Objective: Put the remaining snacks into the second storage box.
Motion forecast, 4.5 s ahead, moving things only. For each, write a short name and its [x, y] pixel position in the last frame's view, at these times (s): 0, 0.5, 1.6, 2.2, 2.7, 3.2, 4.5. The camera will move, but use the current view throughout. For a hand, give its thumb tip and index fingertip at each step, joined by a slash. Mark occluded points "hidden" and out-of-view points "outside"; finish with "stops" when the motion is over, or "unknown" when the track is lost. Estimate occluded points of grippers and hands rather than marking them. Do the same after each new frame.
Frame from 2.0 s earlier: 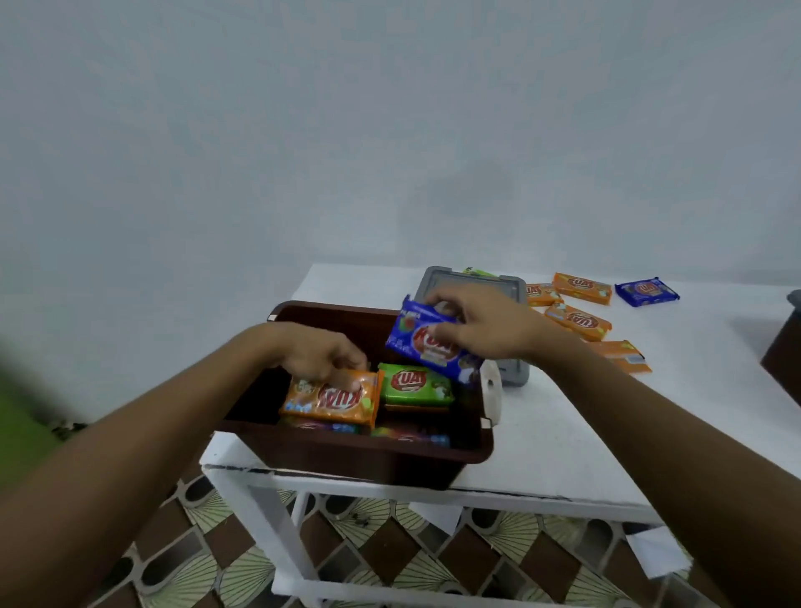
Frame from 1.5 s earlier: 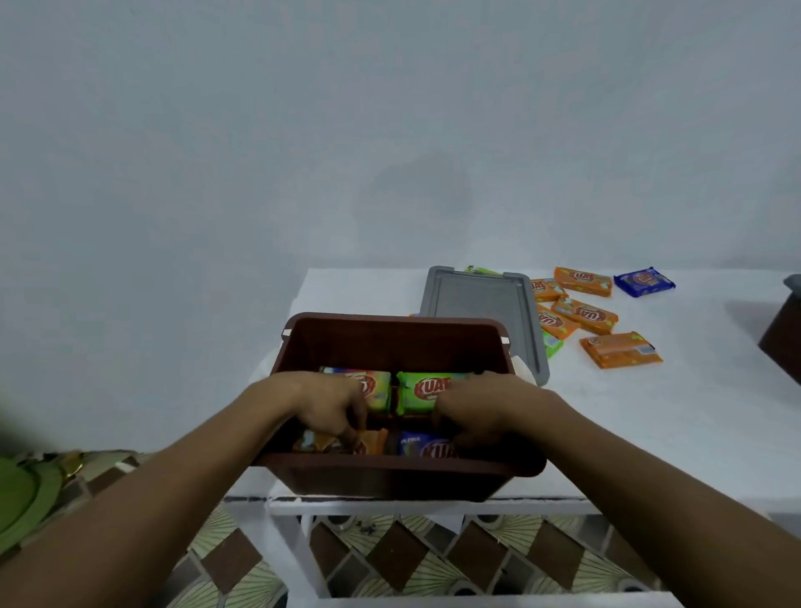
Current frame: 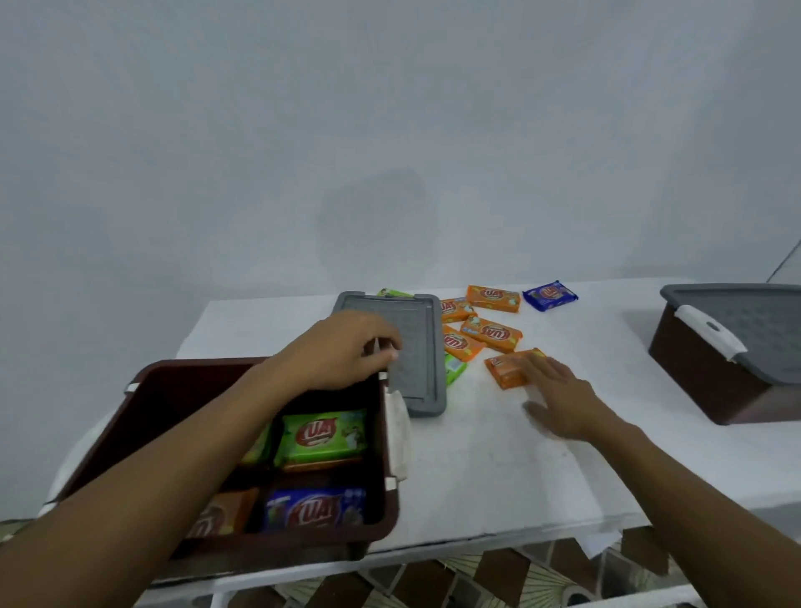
orange snack packet: [516, 367] [533, 369] [580, 364] [573, 361] [406, 340] [315, 425] [326, 424]
orange snack packet: [492, 332] [492, 332] [506, 346] [487, 324] [286, 366] [226, 437] [235, 431]
left hand: [397, 353]/[399, 352] [505, 372]/[500, 359] [517, 359]/[505, 314] [499, 312]/[493, 288] [280, 342]/[289, 342] [208, 410]/[218, 403] [403, 337]/[396, 321]
right hand: [524, 400]/[519, 359] [562, 388]/[556, 351] [585, 364]/[584, 349] [574, 358]/[575, 343] [415, 335]/[402, 319] [314, 416]/[305, 385] [509, 357]/[502, 355]

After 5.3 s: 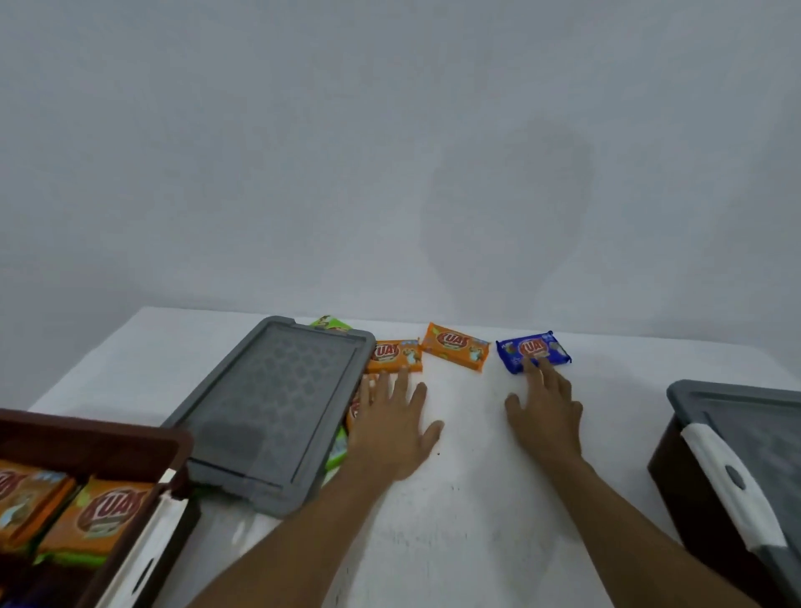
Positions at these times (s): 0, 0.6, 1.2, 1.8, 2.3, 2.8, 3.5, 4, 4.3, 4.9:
blue snack packet: [533, 351] [516, 376] [473, 439] [476, 453] [329, 425] [118, 481] outside outside stops
green snack packet: [337, 449] [337, 449] [337, 449] [323, 480] [229, 381] outside outside outside stops
orange snack packet: [358, 407] [375, 412] [372, 414] [370, 414] [370, 414] [370, 414] [370, 414] [370, 414] [370, 414] [379, 415]
left hand: [438, 419]/[419, 380] [391, 407]/[375, 380] [387, 414]/[398, 418] [349, 495]/[335, 462] [225, 360]/[242, 368] outside/[26, 432] outside [7, 511]/[33, 507] [200, 440]/[222, 427] [344, 426]/[387, 397]
right hand: [513, 392]/[530, 359] [502, 409]/[512, 375] [475, 452]/[484, 443] [455, 482]/[473, 422] [278, 449]/[319, 388] [79, 475]/[118, 431] outside/[38, 577] [111, 475]/[90, 481] [370, 443]/[346, 450] [461, 396]/[462, 353]

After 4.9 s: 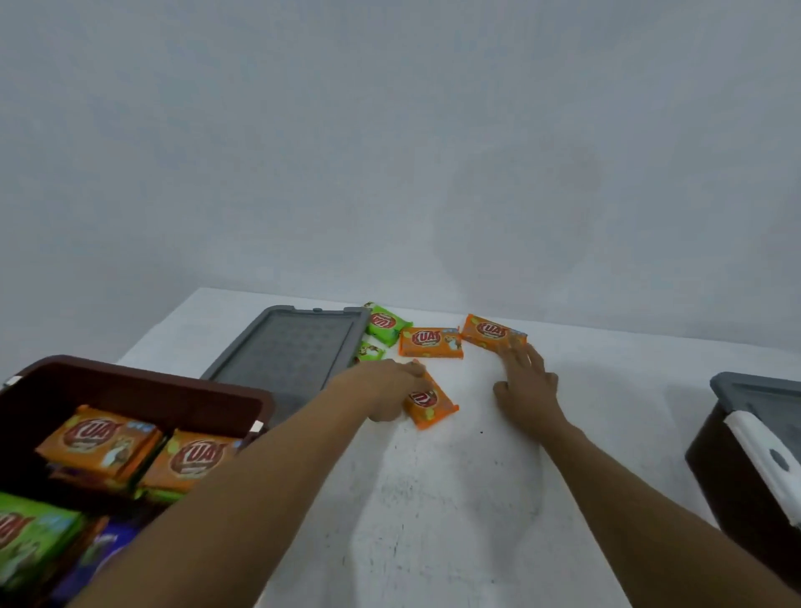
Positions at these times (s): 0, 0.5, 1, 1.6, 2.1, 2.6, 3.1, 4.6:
orange snack packet: [424, 396] [426, 401] [430, 407] [196, 370] [84, 430] [84, 449] [95, 443] [88, 442]
orange snack packet: [493, 335] [504, 391] [516, 413] [367, 377] [209, 418] [202, 452] stops
left hand: [394, 403]/[433, 379] [411, 409]/[440, 387] [438, 438]/[429, 376] [206, 409]/[228, 346] [74, 460]/[130, 406] [77, 469]/[130, 417] [82, 465]/[137, 397] [84, 480]/[133, 396]
right hand: [502, 382]/[502, 343] [509, 406]/[521, 394] [513, 415]/[521, 397] [305, 405]/[347, 354] [127, 464]/[174, 390] [156, 476]/[176, 418] [167, 482]/[177, 414] [175, 484]/[186, 417]

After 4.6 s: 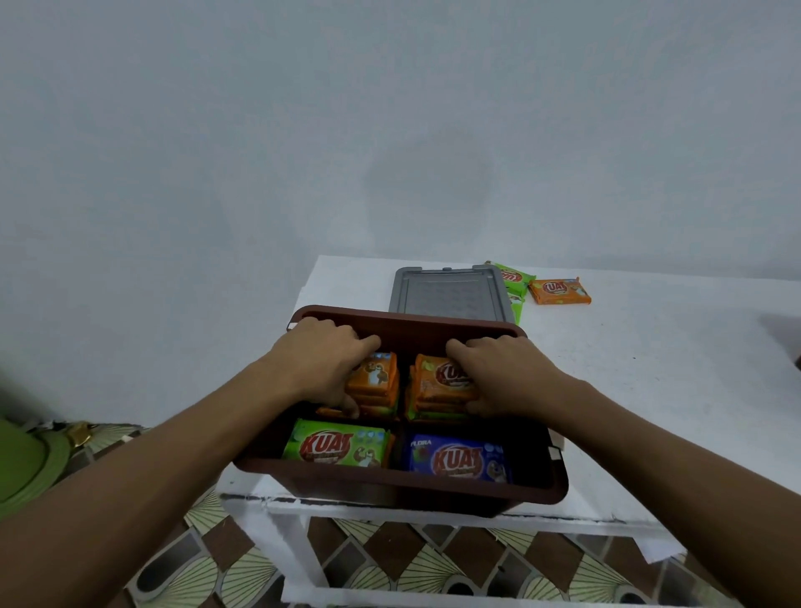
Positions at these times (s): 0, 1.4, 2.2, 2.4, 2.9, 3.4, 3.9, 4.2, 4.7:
orange snack packet: [559, 291] [559, 291] [560, 293] [556, 297] [570, 317] [558, 309] [495, 345] [480, 382] [460, 452]
orange snack packet: hidden hidden [479, 293] [480, 292] [488, 270] [484, 262] [397, 335] [364, 379] [334, 438]
grey plastic box lid: [451, 298] [451, 298] [388, 292] stops
left hand: [366, 404]/[379, 336] [553, 296]/[544, 295] [456, 307]/[448, 282] [482, 296]/[459, 278] [485, 285]/[481, 273] [518, 243]/[490, 256] [412, 317]/[409, 323] [389, 362]/[388, 363] [356, 434]/[356, 427]
right hand: [452, 400]/[441, 348] [598, 341]/[594, 322] [569, 315]/[570, 290] [563, 310]/[563, 293] [565, 325]/[575, 307] [565, 291]/[552, 293] [492, 330]/[477, 318] [472, 364]/[456, 354] [454, 437]/[442, 425]

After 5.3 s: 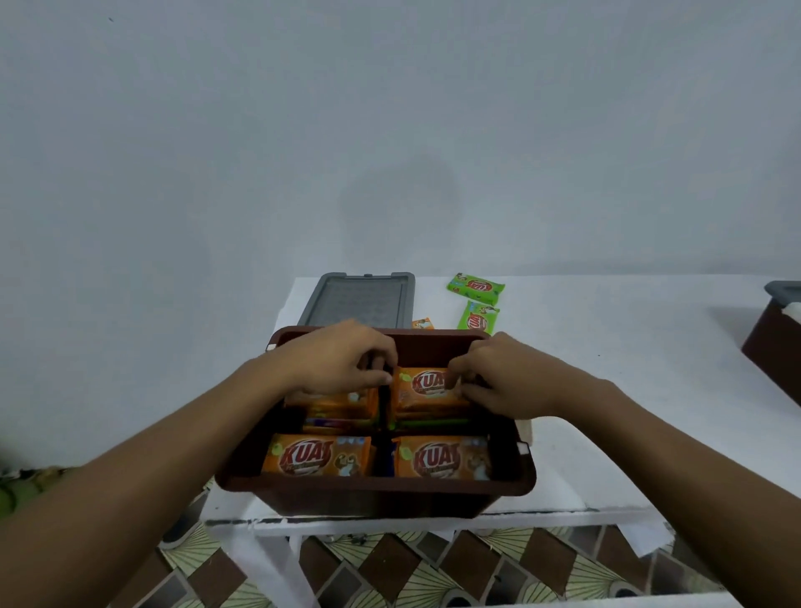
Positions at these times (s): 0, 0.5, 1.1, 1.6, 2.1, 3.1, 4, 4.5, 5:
green snack packet: [478, 320] [478, 320] [484, 320] [512, 337] [516, 308] [362, 371] [339, 378] [348, 380] [348, 380]
green snack packet: [476, 287] [476, 287] [478, 287] [571, 336] [598, 341] [445, 358] [427, 378] stops
left hand: [394, 377]/[397, 369] [478, 307]/[472, 308] [497, 337]/[483, 315] [517, 349]/[510, 312] [527, 326]/[513, 302] [368, 401]/[373, 351] [354, 405]/[354, 327] [406, 313]/[397, 317] [430, 339]/[434, 313]
right hand: [455, 382]/[442, 380] [551, 328]/[538, 330] [526, 306]/[491, 284] [594, 324]/[571, 318] [596, 336]/[598, 329] [439, 389]/[429, 337] [420, 405]/[423, 322] [504, 329]/[491, 324] [526, 351]/[516, 342]

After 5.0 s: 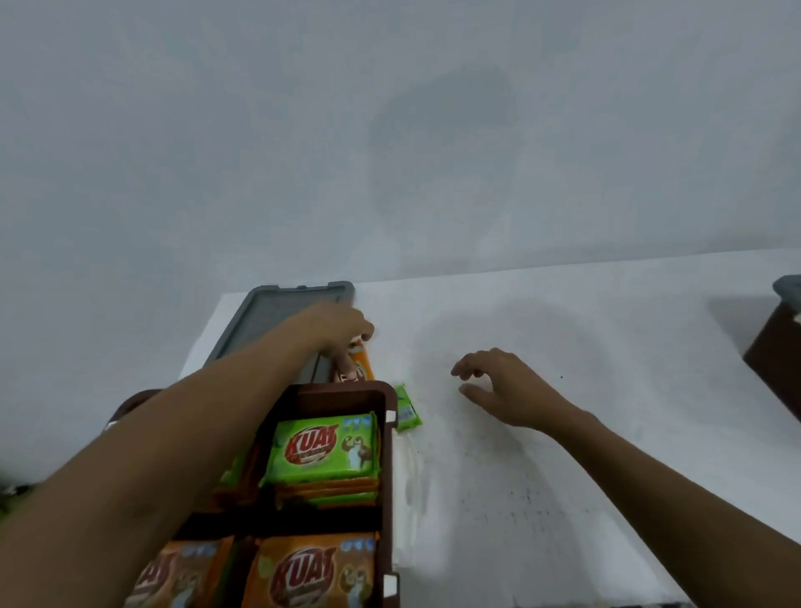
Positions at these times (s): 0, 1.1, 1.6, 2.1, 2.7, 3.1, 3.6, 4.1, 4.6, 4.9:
green snack packet: [233, 471] [233, 471] [233, 471] [233, 471] [233, 471] [233, 471] [233, 471] [233, 471] [218, 455] [217, 450]
orange snack packet: [354, 365] [396, 351] [381, 324] [292, 322] [179, 515] [170, 557] [147, 567] [146, 567] [152, 562] [152, 562]
green snack packet: [404, 409] [483, 355] [472, 353] [418, 346] [338, 468] [317, 545] [320, 560] [312, 565] [321, 560] [321, 560]
left hand: [355, 371]/[365, 334] [391, 370]/[400, 330] [380, 330]/[386, 304] [290, 323]/[293, 282] [170, 504]/[162, 479] [165, 570]/[203, 530] [157, 585]/[183, 550] [194, 554]/[199, 559] [200, 512]/[187, 486] [198, 496]/[188, 455]
right hand: [461, 386]/[453, 373] [495, 359]/[493, 338] [465, 350]/[469, 334] [414, 341]/[414, 318] [314, 465]/[300, 431] [296, 528]/[275, 493] [299, 565]/[289, 526] [256, 565]/[241, 537] [288, 501]/[278, 461] [322, 470]/[310, 434]

